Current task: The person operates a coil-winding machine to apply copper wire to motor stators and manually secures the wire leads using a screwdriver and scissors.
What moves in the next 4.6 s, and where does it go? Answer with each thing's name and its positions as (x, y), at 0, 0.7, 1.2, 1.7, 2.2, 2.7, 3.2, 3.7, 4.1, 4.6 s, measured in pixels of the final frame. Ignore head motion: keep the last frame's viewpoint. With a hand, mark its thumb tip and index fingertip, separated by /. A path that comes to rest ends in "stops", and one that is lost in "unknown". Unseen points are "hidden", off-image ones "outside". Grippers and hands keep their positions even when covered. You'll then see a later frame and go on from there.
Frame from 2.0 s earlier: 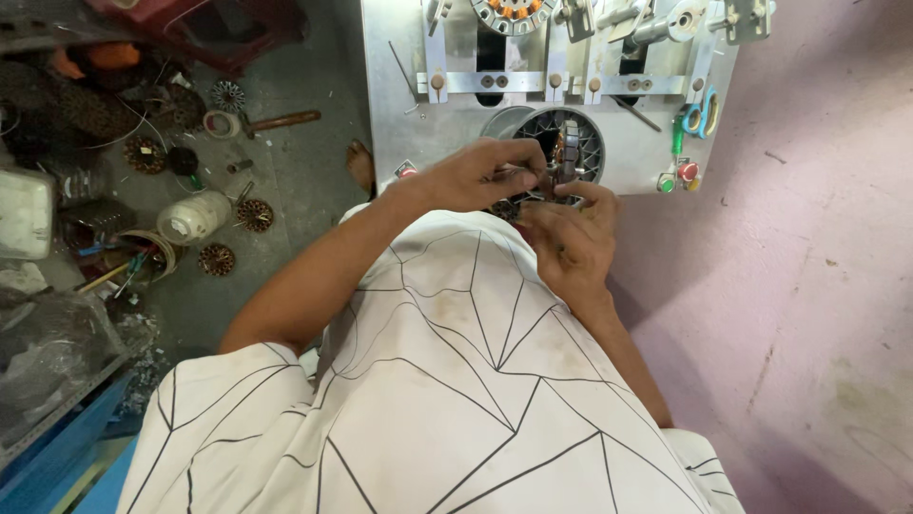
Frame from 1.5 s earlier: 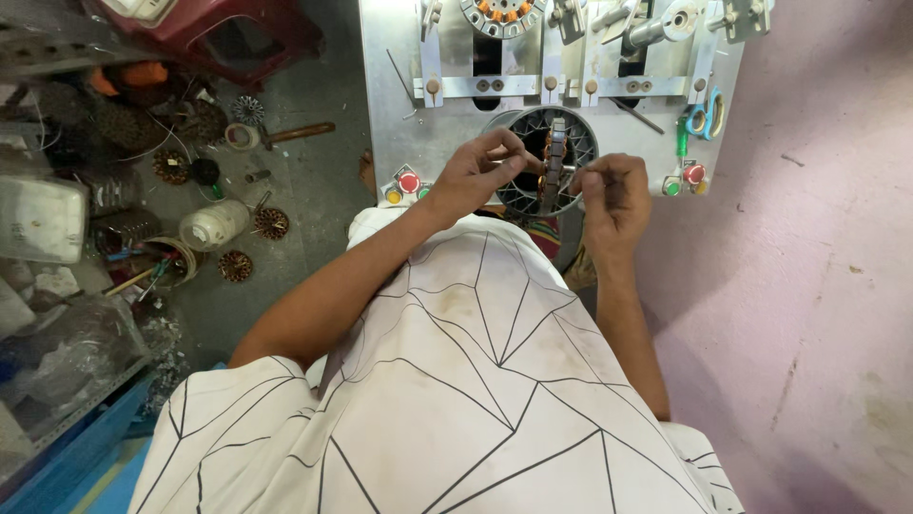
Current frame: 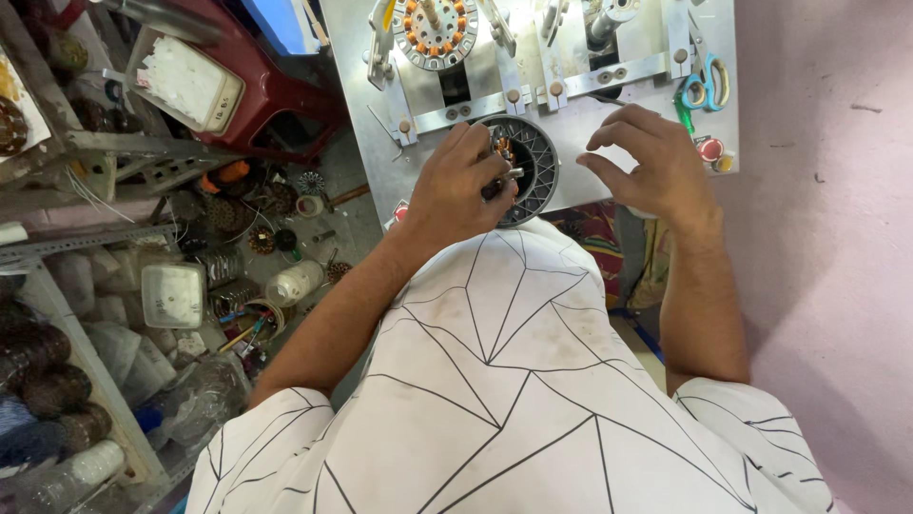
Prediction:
copper-wound stator on a steel shaft: (501, 161) (496, 162) (496, 167) (495, 166) (494, 175) (496, 174) (502, 179) (503, 176) (505, 176) (501, 187)
left hand: (508, 186)/(498, 175) (501, 182)/(495, 175) (504, 188)/(500, 180) (502, 186)/(499, 176) (508, 188)/(505, 180) (505, 188)/(501, 178) (510, 189)/(508, 180) (512, 191)/(508, 182) (514, 187)/(506, 178) (518, 158)/(516, 156)
right hand: (579, 159)/(596, 146) (517, 184)/(513, 170) (527, 171)/(531, 164) (530, 190)/(530, 181) (534, 169)/(538, 162) (529, 190)/(533, 183) (526, 189)/(531, 181) (536, 172)/(544, 169) (533, 187)/(539, 180) (548, 194)/(551, 182)

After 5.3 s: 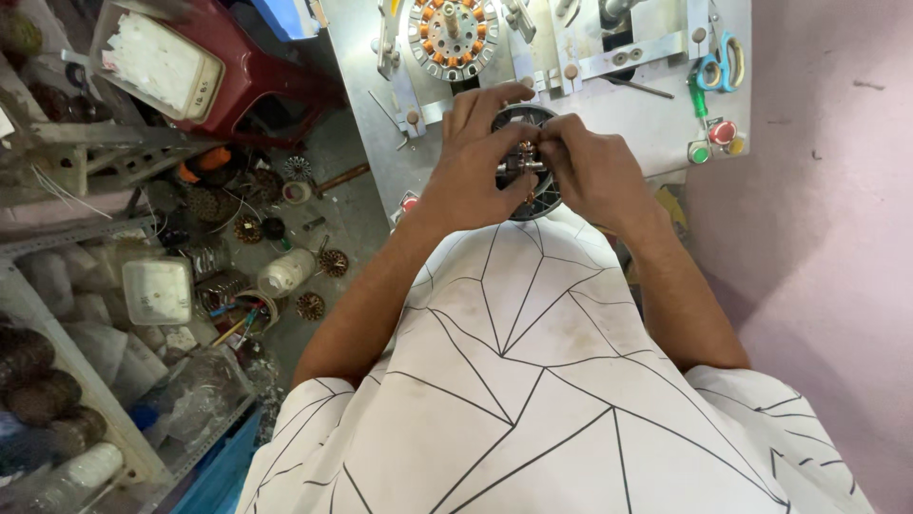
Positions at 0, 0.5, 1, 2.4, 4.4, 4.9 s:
copper-wound stator on a steel shaft: (522, 161) (517, 162) (521, 159) (522, 117) stops
left hand: (529, 168)/(535, 142) (485, 140)/(481, 135) (487, 157)/(485, 141) outside outside outside
right hand: (546, 145)/(549, 132) (536, 158)/(549, 138) (533, 159)/(542, 139) outside unknown

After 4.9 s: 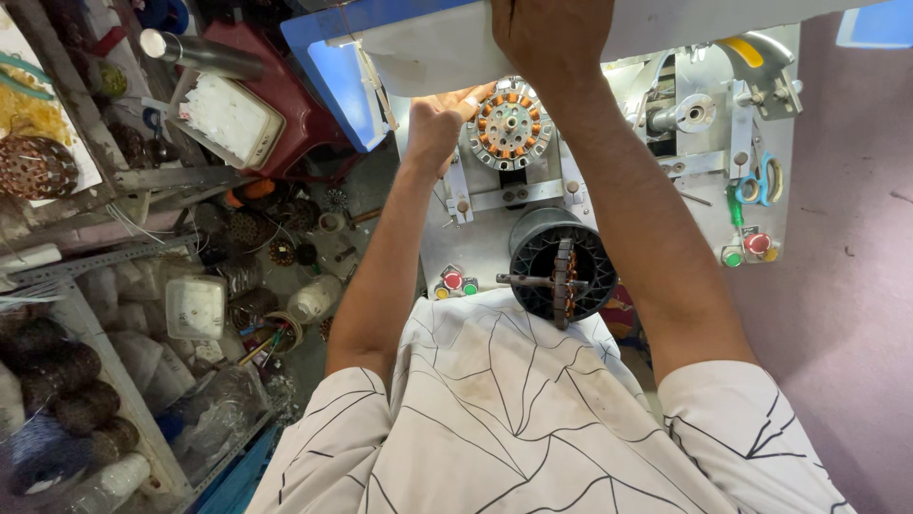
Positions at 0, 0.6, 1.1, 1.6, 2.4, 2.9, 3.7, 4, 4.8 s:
long dark hex key: (693, 198) (693, 198) (693, 198) (693, 198) (693, 198) (693, 198) (693, 198) (674, 189) (479, 269)
left hand: (454, 122)/(459, 125) (494, 172)/(479, 120) (488, 200)/(479, 174) (469, 285)/(461, 269) (468, 284)/(456, 271) (475, 269)/(462, 248) (470, 283)/(463, 266) (464, 273)/(458, 259) (465, 247)/(471, 246)

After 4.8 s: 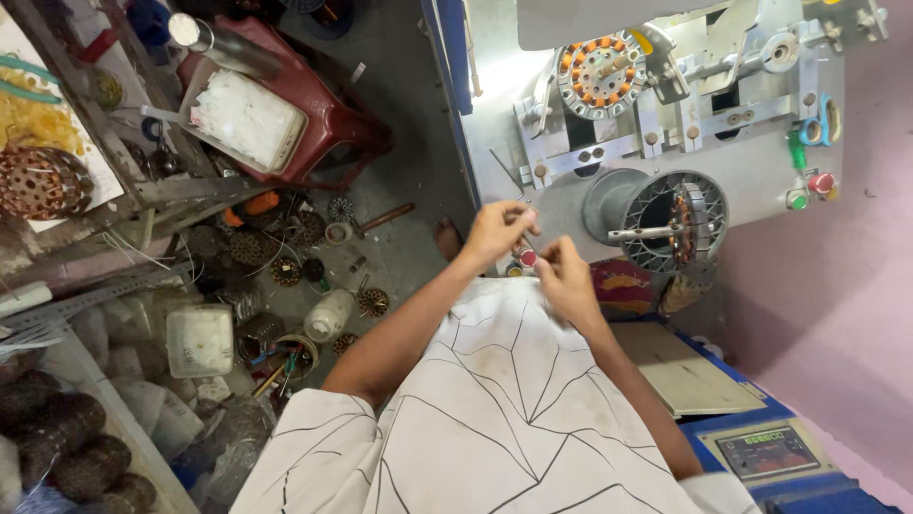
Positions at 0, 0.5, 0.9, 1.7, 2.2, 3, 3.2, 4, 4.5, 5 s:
long dark hex key: (529, 244) (479, 150) (479, 151) (484, 149) (485, 148) (482, 137) hidden hidden hidden hidden
left hand: (530, 212)/(532, 213) (480, 115)/(483, 110) (477, 105)/(481, 102) (479, 109)/(482, 105) (481, 108)/(484, 103) (475, 97)/(485, 121) (486, 113)/(494, 121) (488, 113)/(503, 124) (471, 103)/(485, 109) (450, 109)/(466, 106)
right hand: (541, 260)/(549, 256) (480, 164)/(479, 166) (481, 157)/(480, 163) (484, 162)/(489, 166) (487, 163)/(492, 168) (478, 133)/(469, 156) (470, 119)/(475, 159) (474, 106)/(480, 120) (465, 71)/(464, 73) (428, 74)/(430, 70)

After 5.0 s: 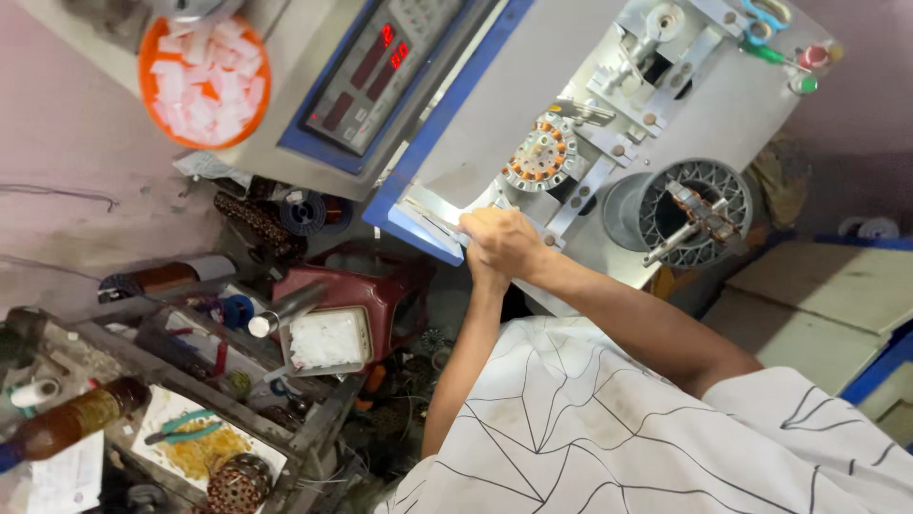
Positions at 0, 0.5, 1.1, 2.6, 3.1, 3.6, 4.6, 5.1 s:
long dark hex key: hidden hidden hidden (627, 254) (607, 243) (574, 228) (550, 205) (550, 209)
curved metal wire guide with yellow strip: (530, 183) (530, 183) (530, 183) (547, 159) (547, 156) (569, 150) (570, 161) (566, 175)
left hand: (493, 225)/(503, 211) (485, 200)/(502, 182) (487, 192)/(508, 174) (506, 168)/(518, 162) (509, 170)/(508, 164) (528, 150)/(530, 140) (533, 142)/(537, 126) (534, 157)/(539, 144)
right hand: (464, 231)/(462, 226) (451, 192)/(453, 160) (436, 173)/(450, 175) (651, 236)/(644, 235) (640, 273)/(618, 253) (613, 261)/(589, 230) (565, 229)/(565, 214) (564, 237)/(563, 233)

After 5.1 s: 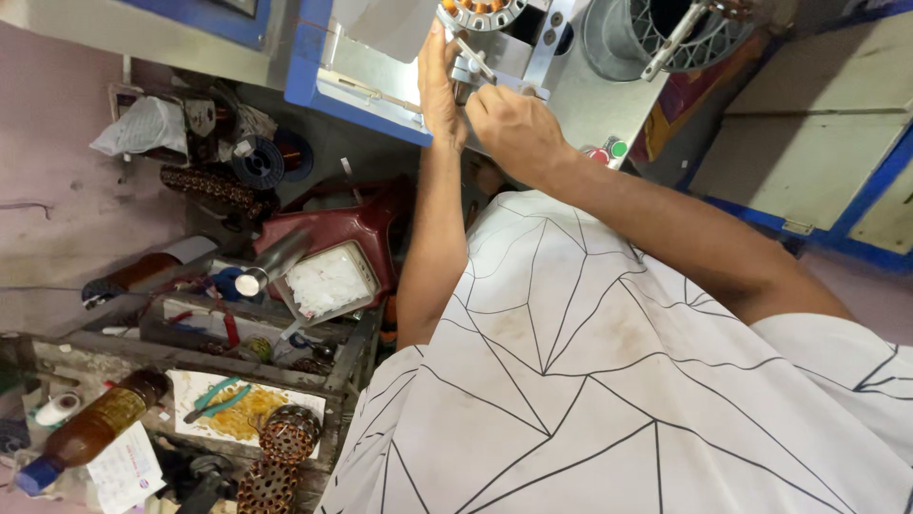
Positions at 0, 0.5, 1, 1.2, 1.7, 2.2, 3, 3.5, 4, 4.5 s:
long dark hex key: (464, 94) hidden hidden hidden hidden (497, 121) (492, 112) (504, 103) (498, 104) (511, 94)
curved metal wire guide with yellow strip: (459, 43) (447, 58) (470, 50) (479, 53) (474, 58) (480, 67) (439, 52) (443, 75) (431, 79) (441, 72)
left hand: (433, 34)/(445, 18) (416, 43)/(438, 30) (440, 44)/(456, 36) (444, 46)/(462, 37) (426, 51)/(450, 38) (440, 43)/(439, 35) (413, 37)/(423, 30) (416, 65)/(422, 56) (471, 109)/(453, 91) (454, 93)/(456, 92)
right hand: (490, 125)/(486, 119) (457, 134)/(455, 129) (470, 126)/(471, 124) (471, 117)/(471, 116) (474, 119)/(456, 102) (521, 135)/(523, 136) (513, 128)/(528, 69) (517, 113)/(520, 66) (511, 115)/(517, 65) (523, 113)/(532, 64)

